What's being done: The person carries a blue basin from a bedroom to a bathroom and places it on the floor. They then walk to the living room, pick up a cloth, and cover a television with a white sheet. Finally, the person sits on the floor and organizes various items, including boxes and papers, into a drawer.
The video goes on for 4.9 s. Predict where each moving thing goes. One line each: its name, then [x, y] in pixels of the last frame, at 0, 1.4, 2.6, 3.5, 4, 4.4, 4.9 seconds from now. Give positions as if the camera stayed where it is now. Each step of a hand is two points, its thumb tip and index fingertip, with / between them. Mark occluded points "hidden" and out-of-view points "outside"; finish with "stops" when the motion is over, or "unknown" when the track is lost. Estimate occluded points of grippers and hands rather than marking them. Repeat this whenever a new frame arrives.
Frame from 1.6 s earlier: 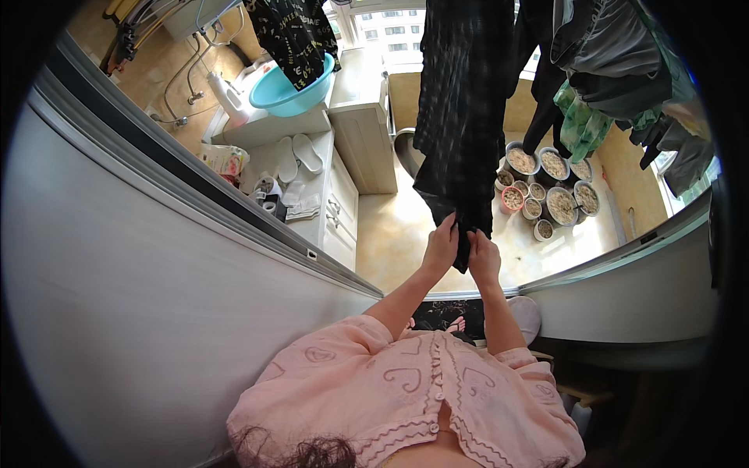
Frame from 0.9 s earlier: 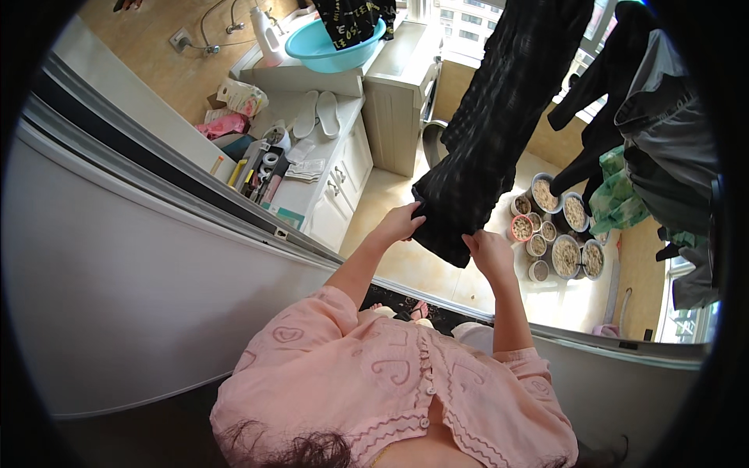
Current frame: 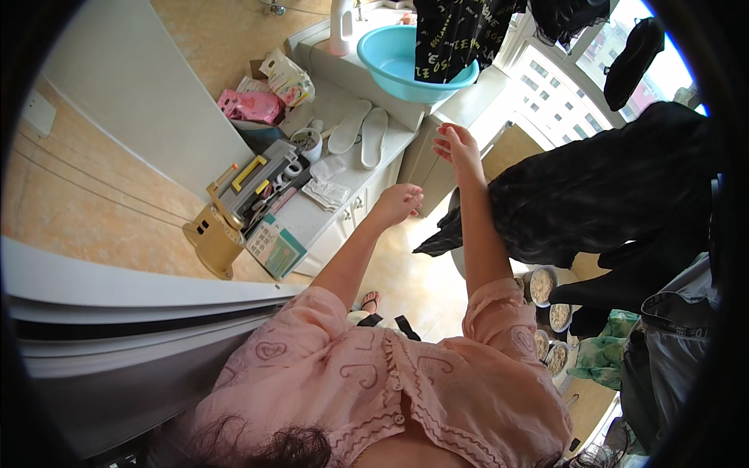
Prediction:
blue plastic basin: [412, 64] [432, 214] [397, 365] [280, 465] outside outside outside
left hand: [422, 196]/[420, 192] [371, 226]/[371, 229] [363, 420]/[356, 410] outside outside outside outside
right hand: [448, 128]/[441, 126] [500, 212]/[495, 207] [474, 344]/[468, 324] [284, 410]/[265, 393] [242, 445]/[234, 453] [216, 449]/[215, 461] [164, 452]/[169, 455]

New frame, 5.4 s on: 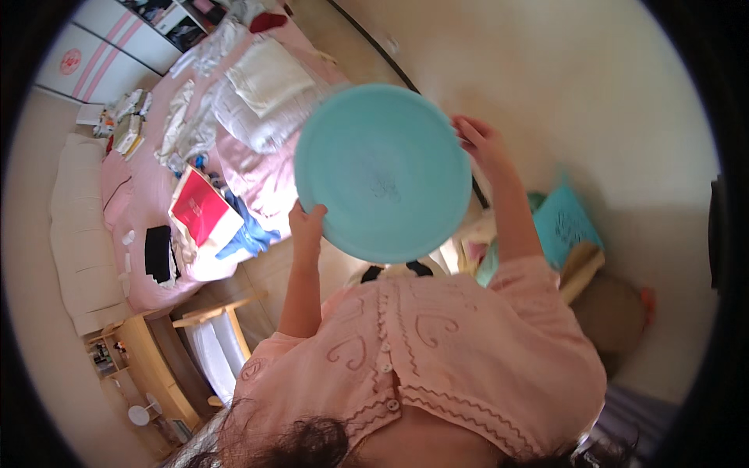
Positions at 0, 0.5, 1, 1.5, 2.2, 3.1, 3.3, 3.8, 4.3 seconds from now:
blue plastic basin: [383, 173] [400, 76] [375, 27] outside outside outside outside outside outside
left hand: [321, 208]/[317, 195] [354, 102]/[347, 98] [344, 50]/[336, 53] [304, 5]/[302, 10] outside outside outside outside outside
right hand: [461, 123]/[452, 120] [483, 81]/[485, 84] [428, 28]/[431, 36] outside outside outside outside outside outside

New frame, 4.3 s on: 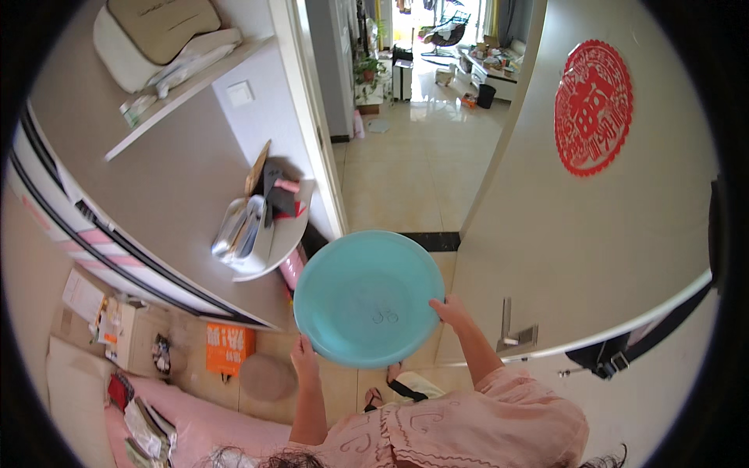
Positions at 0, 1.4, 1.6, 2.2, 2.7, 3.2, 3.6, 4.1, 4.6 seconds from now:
blue plastic basin: [370, 298] [419, 132] [411, 121] [379, 98] [336, 94] [275, 110] [248, 109] [218, 110] [209, 100]
left hand: [304, 335]/[312, 335] [373, 134]/[374, 138] [368, 127]/[369, 132] [342, 107]/[344, 110] [305, 108]/[306, 112] [258, 127]/[257, 134] [231, 125]/[231, 130] [203, 123]/[204, 129] [193, 113]/[195, 115]
right hand: [430, 300]/[431, 307] [454, 144]/[456, 153] [444, 127]/[447, 136] [407, 100]/[410, 107] [360, 89]/[364, 96] [298, 98]/[303, 103] [269, 98]/[274, 100] [235, 99]/[239, 103] [227, 91]/[230, 94]

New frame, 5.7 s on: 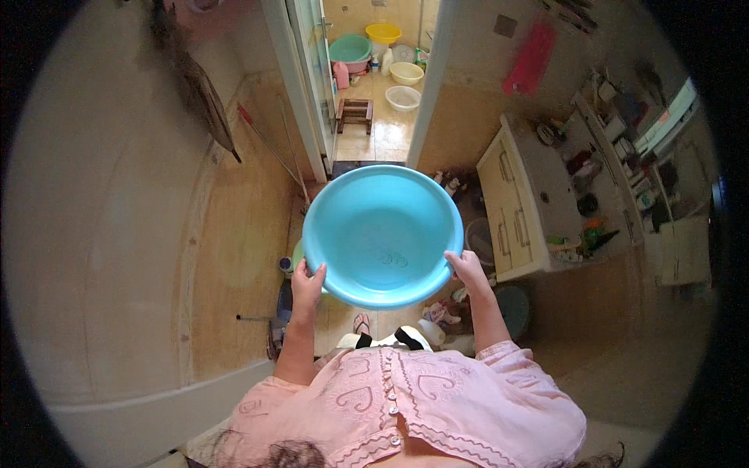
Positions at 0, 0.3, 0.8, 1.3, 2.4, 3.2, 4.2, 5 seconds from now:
blue plastic basin: [383, 236] [396, 203] [400, 167] [380, 127] [366, 63] [364, 45] [351, 47] [342, 62]
left hand: [322, 265]/[314, 257] [347, 220]/[337, 211] [368, 195]/[355, 196] [345, 168]/[338, 167] [336, 85]/[329, 85] [342, 68]/[339, 72] [347, 69]/[344, 75] [337, 81]/[338, 84]
right hand: [446, 253]/[446, 263] [461, 225]/[463, 235] [457, 165]/[460, 174] [430, 137]/[433, 147] [402, 76]/[405, 85] [390, 55]/[393, 60] [366, 50]/[367, 52] [356, 74]/[354, 74]

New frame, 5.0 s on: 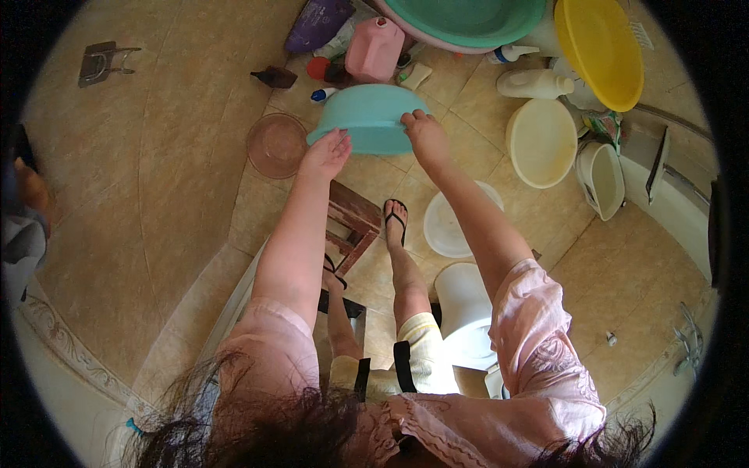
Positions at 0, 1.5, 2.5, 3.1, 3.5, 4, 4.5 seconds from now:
blue plastic basin: [369, 118] [387, 458] hidden hidden hidden hidden hidden
left hand: [336, 129]/[339, 130] [307, 457]/[297, 451] [289, 461]/[300, 455] [288, 460]/[299, 458] [295, 444]/[303, 444] unknown
right hand: [412, 131]/[408, 123] [311, 446]/[291, 436] [279, 443]/[274, 437] [271, 450]/[268, 447] [275, 449]/[270, 446] [256, 447]/[250, 442] [271, 452]/[269, 450]

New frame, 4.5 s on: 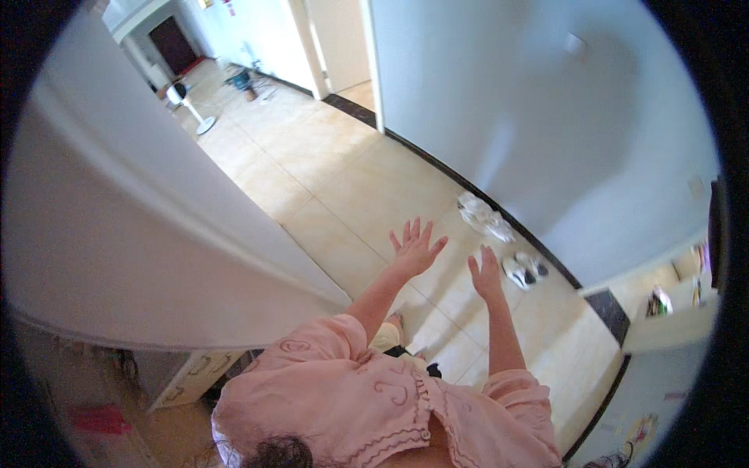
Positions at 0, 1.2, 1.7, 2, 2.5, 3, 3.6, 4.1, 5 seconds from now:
right hand: [469, 259]/[483, 247] [296, 107]/[295, 102] [265, 87]/[266, 83] [252, 86]/[252, 83] unknown

